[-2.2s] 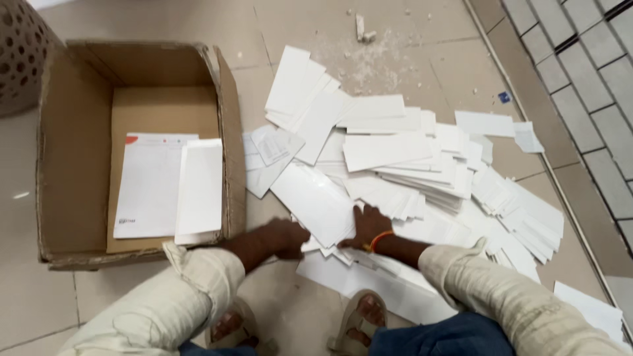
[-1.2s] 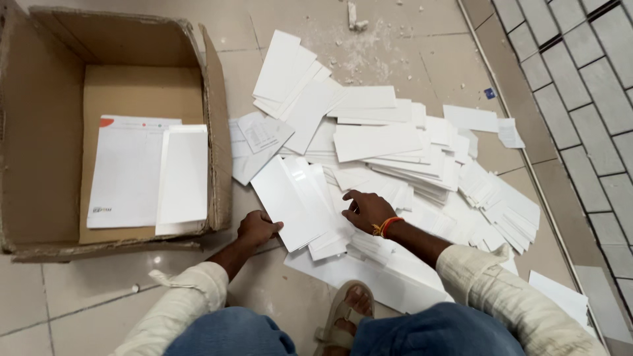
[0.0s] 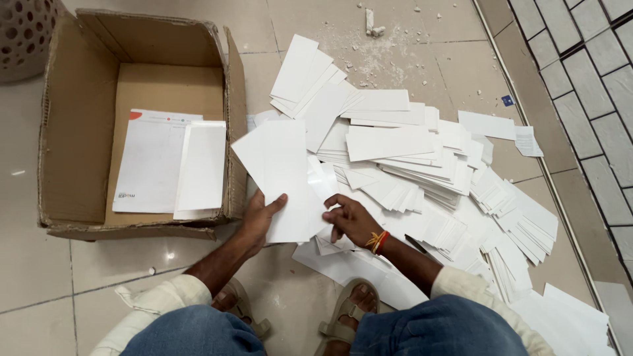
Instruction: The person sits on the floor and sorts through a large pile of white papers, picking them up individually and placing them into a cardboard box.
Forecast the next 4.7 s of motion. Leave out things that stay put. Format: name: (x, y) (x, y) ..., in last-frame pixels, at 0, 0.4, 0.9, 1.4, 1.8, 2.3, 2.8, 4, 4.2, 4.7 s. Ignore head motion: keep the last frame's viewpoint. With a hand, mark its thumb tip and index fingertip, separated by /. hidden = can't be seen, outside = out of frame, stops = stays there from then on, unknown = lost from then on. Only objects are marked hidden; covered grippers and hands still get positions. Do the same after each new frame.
stack of white envelopes: (284, 180) (285, 196) (278, 198) (277, 200) (279, 193) (284, 198) (277, 193) (283, 202) (284, 193) (279, 165)
left hand: (283, 196)/(280, 186) (282, 200)/(267, 183) (275, 199)/(270, 192) (275, 199)/(271, 193) (273, 194)/(273, 188) (284, 203)/(275, 187) (272, 194)/(267, 188) (278, 197)/(273, 185) (279, 193)/(272, 178) (276, 168)/(268, 152)
right hand: (330, 211)/(330, 207) (336, 226)/(351, 207) (323, 239)/(350, 199) (333, 227)/(353, 205) (340, 197)/(347, 191) (334, 215)/(350, 196) (316, 224)/(318, 214) (312, 222)/(308, 212) (318, 223)/(344, 191) (357, 190)/(365, 176)

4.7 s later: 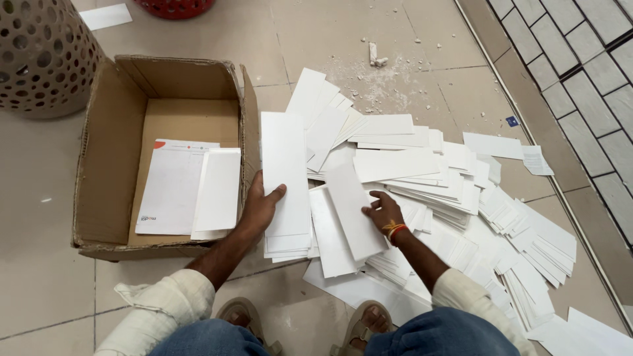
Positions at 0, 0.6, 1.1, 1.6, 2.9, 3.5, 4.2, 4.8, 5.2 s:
open cardboard box: (166, 158) (166, 158) (166, 158) (166, 158) (166, 158) (173, 161) (183, 170) stops
stack of white envelopes: (286, 185) (277, 180) (217, 174) (227, 175) (223, 192) (235, 188) (196, 201) (238, 222) (243, 228)
left hand: (283, 188)/(276, 174) (273, 171)/(256, 155) (212, 175)/(206, 166) (218, 197)/(218, 183) (219, 164)/(219, 141) (235, 179)/(229, 190) (196, 198)/(199, 179) (238, 214)/(232, 189) (257, 217)/(257, 195)
right hand: (362, 209)/(370, 195) (327, 215)/(321, 204) (337, 218)/(331, 211) (338, 220)/(332, 217) (349, 227)/(342, 225) (335, 233)/(327, 231) (328, 237)/(321, 237) (295, 240)/(304, 208) (295, 233)/(296, 205)

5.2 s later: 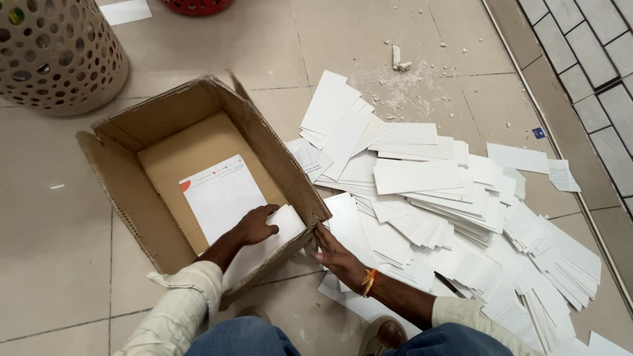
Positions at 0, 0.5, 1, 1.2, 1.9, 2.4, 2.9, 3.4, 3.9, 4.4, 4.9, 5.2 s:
stack of white envelopes: (263, 244) (246, 244) (255, 247) stops
stack of white envelopes: (348, 232) (348, 232) (355, 246) (353, 239) (331, 206) (333, 217) (337, 225) (330, 218) (332, 222) (330, 220) (330, 225) (333, 228)
left hand: (276, 230)/(276, 207) (282, 228)/(282, 215) (331, 239)/(334, 231) (338, 245)/(341, 236) (327, 209)/(322, 208) (326, 214)/(322, 211) (326, 210)/(317, 197) (314, 201)/(308, 196) stops
right hand: (319, 254)/(318, 223) (318, 255)/(328, 219) (364, 251)/(381, 243) (356, 264)/(377, 243) (351, 250)/(367, 234) (357, 260)/(380, 237) (371, 230)/(376, 223) (349, 266)/(369, 232) (353, 270)/(375, 239) (369, 232)/(373, 220) (361, 266)/(370, 234) (375, 264)/(369, 246)

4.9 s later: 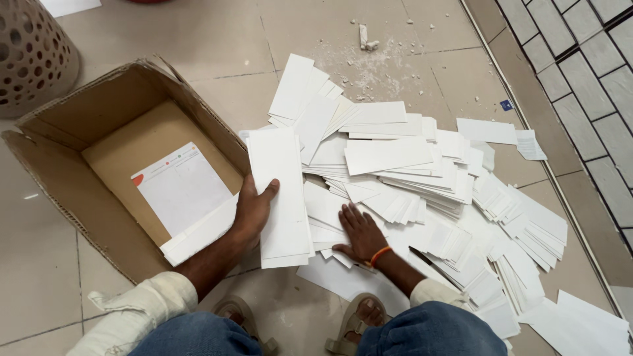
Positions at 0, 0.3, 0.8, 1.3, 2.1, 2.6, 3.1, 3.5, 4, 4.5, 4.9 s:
stack of white envelopes: (279, 198) (283, 201) (290, 212) (286, 212) (288, 216) (291, 210) (287, 219) (290, 211) (289, 219) (292, 215) (288, 227)
left hand: (275, 181)/(269, 175) (278, 182)/(274, 177) (284, 191)/(284, 185) (281, 189)/(279, 182) (282, 191)/(279, 184) (281, 188)/(274, 179) (281, 192)/(277, 185) (280, 190)/(274, 181) (283, 195)/(277, 187) (280, 191)/(276, 183) (281, 198)/(280, 191)
right hand: (333, 244)/(341, 212) (346, 241)/(340, 224) (322, 221)/(317, 210) (351, 246)/(341, 226) (338, 245)/(341, 219) (336, 219)/(333, 205) (344, 244)/(345, 220) (343, 217)/(339, 207) (335, 248)/(345, 219) (339, 224)/(337, 207) (330, 241)/(337, 213)

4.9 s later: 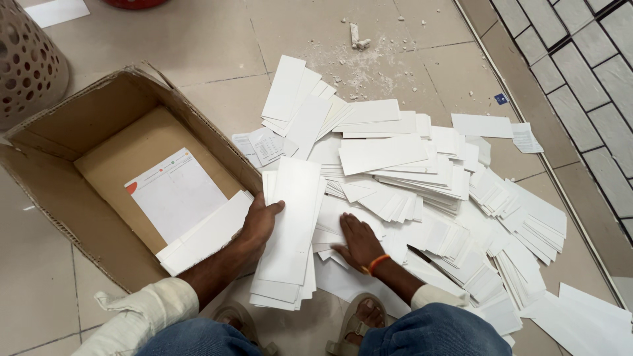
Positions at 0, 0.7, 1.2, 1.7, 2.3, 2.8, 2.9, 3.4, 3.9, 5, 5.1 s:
stack of white envelopes: (289, 231) (293, 224) (288, 229) (293, 227) (319, 219) (300, 204) (272, 191) (206, 220) (225, 237) (205, 237) (205, 237)
thin stack of white envelopes: hidden hidden hidden hidden hidden hidden hidden (332, 219) (332, 219) (291, 198) (290, 199)
left hand: (281, 202)/(280, 195) (281, 198)/(278, 192) (278, 198)/(278, 193) (278, 193)/(280, 185) (318, 219)/(311, 195) (294, 205)/(285, 178) (272, 184)/(256, 149) (210, 204)/(202, 184) (239, 218)/(232, 200) (285, 196)/(288, 186) (285, 198)/(288, 187)
right hand: (332, 244)/(338, 216) (324, 235)/(318, 222) (362, 248)/(355, 227) (320, 237)/(307, 228) (324, 240)/(337, 208) (333, 236)/(341, 202) (342, 231)/(351, 200) (344, 243)/(349, 223) (346, 244)/(350, 215) (355, 249)/(353, 229) (364, 240)/(360, 226)

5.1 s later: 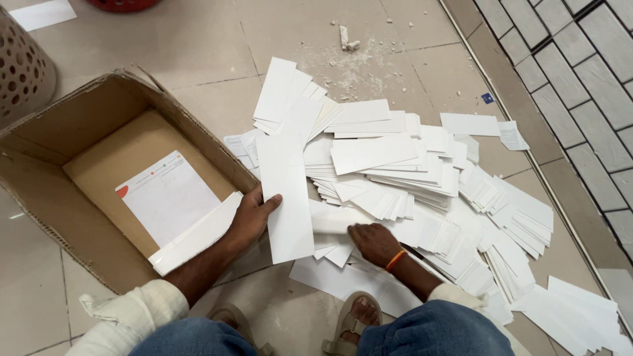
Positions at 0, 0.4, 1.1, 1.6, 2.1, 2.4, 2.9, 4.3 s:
thin stack of white envelopes: (285, 198) (295, 203) (286, 208) (282, 206) (287, 209) (297, 223) (296, 220) (209, 233)
left hand: (279, 196)/(282, 186) (287, 193)/(288, 187) (282, 196)/(281, 193) (278, 194)/(277, 190) (284, 198)/(280, 190) (290, 202)/(287, 198) (297, 204)/(289, 189) (205, 231)/(204, 200)
right hand: (358, 237)/(354, 223) (327, 218)/(316, 217) (346, 239)/(344, 213) (342, 239)/(336, 226) (344, 206)/(344, 208) (326, 219)/(322, 223) (311, 225)/(313, 202) (344, 263)/(341, 219)

